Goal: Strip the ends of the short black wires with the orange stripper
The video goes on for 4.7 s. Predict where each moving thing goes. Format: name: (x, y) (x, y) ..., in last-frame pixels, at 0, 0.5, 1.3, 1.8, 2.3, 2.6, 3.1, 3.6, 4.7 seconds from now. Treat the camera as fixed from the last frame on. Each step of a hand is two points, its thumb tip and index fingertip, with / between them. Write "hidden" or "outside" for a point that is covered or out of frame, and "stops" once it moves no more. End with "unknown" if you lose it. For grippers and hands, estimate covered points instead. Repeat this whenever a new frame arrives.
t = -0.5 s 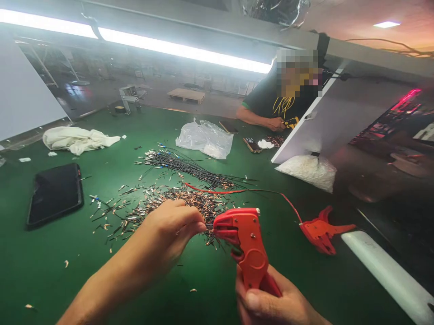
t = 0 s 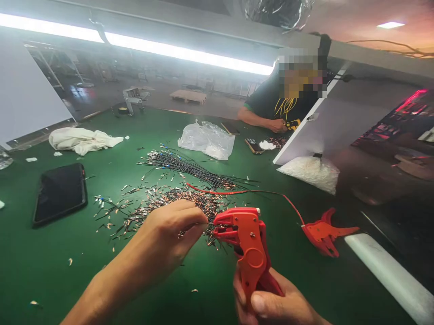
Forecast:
orange wire stripper: (250, 246) (251, 247) (255, 246) (257, 248) (260, 250) (258, 251) (258, 253) (258, 256) (255, 253)
short black wire: (210, 225) (213, 223) (214, 228) (214, 230) (220, 238) (219, 229) (215, 228) (220, 237) (217, 233)
left hand: (202, 220)/(204, 233) (205, 217)/(207, 232) (205, 219)/(200, 245) (202, 224)/(193, 254) (212, 231)/(213, 242) (211, 227)/(213, 241) (207, 220)/(207, 238) (213, 235)/(214, 251) (207, 228)/(209, 245)
right hand: (258, 307)/(245, 305) (259, 317)/(241, 306) (265, 316)/(243, 302) (257, 313)/(247, 310) (259, 303)/(255, 310) (264, 312)/(249, 316) unknown

